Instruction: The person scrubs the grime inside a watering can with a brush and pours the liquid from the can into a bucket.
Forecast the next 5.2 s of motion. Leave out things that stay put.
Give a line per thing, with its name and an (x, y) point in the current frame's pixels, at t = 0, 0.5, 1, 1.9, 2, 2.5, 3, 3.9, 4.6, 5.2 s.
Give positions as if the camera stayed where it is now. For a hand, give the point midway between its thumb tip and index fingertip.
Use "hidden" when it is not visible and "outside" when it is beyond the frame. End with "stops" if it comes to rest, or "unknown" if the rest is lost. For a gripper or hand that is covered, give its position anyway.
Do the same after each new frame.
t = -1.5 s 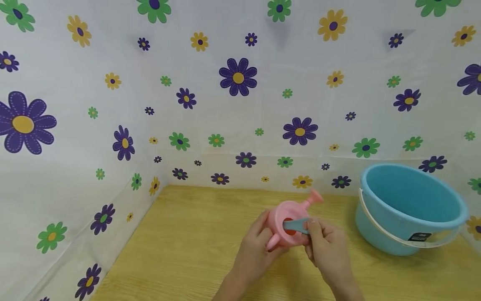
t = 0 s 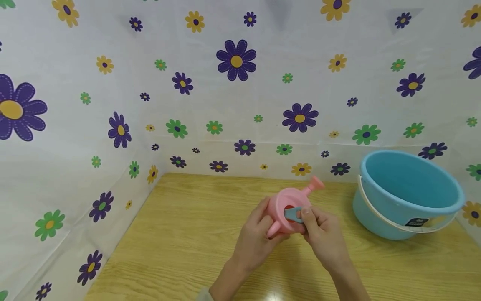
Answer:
pink watering can: (290, 211) (288, 209) (283, 207) (292, 208) (292, 208) (288, 208) (287, 211) (283, 206) stops
small blue brush: (294, 215) (295, 215) (295, 212) (289, 214) (289, 212) (297, 210) (301, 209) (300, 204) (296, 206) (290, 209)
left hand: (273, 225) (270, 224) (268, 223) (274, 227) (273, 227) (270, 226) (267, 226) (262, 224) stops
right hand: (288, 210) (294, 211) (297, 211) (282, 215) (281, 213) (284, 211) (298, 202) (301, 193) (297, 196) (288, 207)

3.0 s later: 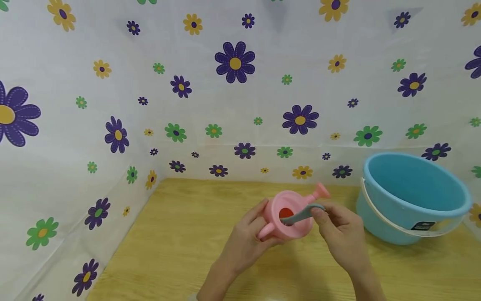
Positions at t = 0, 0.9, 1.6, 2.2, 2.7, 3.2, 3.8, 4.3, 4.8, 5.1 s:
pink watering can: (289, 215) (284, 210) (282, 208) (282, 208) (280, 205) (286, 208) (283, 205) (288, 209) (279, 204) (281, 203)
small blue brush: (304, 213) (302, 208) (298, 209) (292, 213) (297, 209) (295, 211) (299, 208) (296, 213) (302, 208) (299, 210)
left hand: (268, 231) (264, 229) (260, 227) (262, 227) (260, 225) (267, 227) (264, 224) (267, 229) (260, 224) (260, 224)
right hand: (300, 206) (303, 196) (299, 199) (290, 211) (303, 208) (291, 209) (301, 201) (287, 206) (303, 201) (299, 204)

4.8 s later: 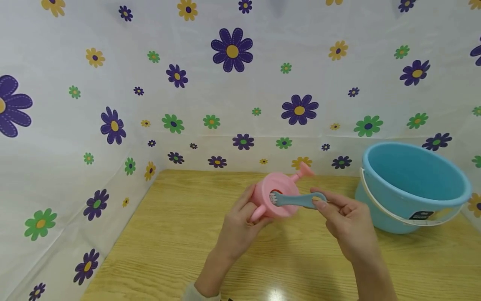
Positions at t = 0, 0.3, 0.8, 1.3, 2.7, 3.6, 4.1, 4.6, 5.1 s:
pink watering can: (277, 196) (279, 195) (286, 199) (284, 201) (287, 204) stops
left hand: (257, 216) (257, 216) (263, 219) (260, 222) (264, 223) (263, 225) (261, 225) stops
right hand: (301, 193) (296, 196) (289, 198) (303, 194) (288, 198) (287, 202) (305, 197) (300, 191) (308, 187)

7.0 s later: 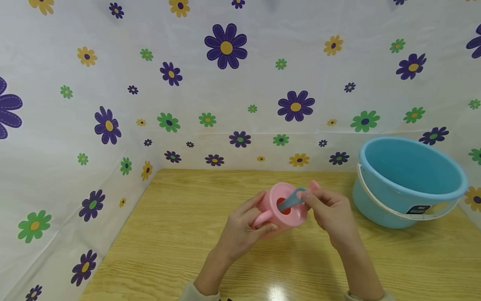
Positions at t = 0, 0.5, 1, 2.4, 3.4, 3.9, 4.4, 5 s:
pink watering can: (285, 207) (283, 207) (281, 206) (284, 207) (285, 207) (281, 200) (278, 197) (277, 195)
small blue brush: (292, 200) (297, 198) (299, 198) (292, 205) (300, 206) (295, 204) (291, 201) (291, 204)
right hand: (292, 193) (298, 186) (301, 188) (286, 197) (296, 192) (293, 195) (293, 193) (289, 196)

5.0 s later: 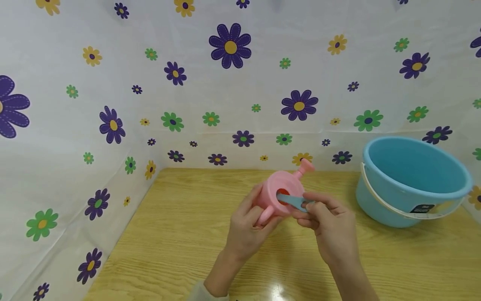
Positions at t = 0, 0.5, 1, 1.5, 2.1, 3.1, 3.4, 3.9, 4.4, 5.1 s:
pink watering can: (282, 194) (284, 195) (282, 194) (273, 188) (276, 190) (269, 191) stops
small blue brush: (295, 202) (298, 199) (297, 198) (286, 200) (282, 185) (270, 175) (271, 174) (268, 174) (265, 174) (267, 178)
left hand: (264, 215) (265, 215) (264, 215) (257, 209) (261, 212) (257, 205) stops
right hand: (294, 194) (299, 193) (297, 195) (280, 204) (273, 183) (266, 173) (267, 175) (259, 172) stops

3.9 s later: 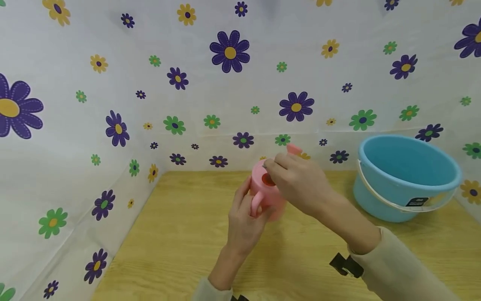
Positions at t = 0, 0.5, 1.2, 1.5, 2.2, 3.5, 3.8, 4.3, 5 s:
small blue brush: (268, 170) (265, 170) (267, 174) (267, 175) (266, 170) (267, 166) (265, 170) (269, 173) (276, 179)
right hand: (259, 169) (258, 170) (260, 173) (261, 174) (258, 170) (259, 169) (258, 171) (262, 171) (269, 179)

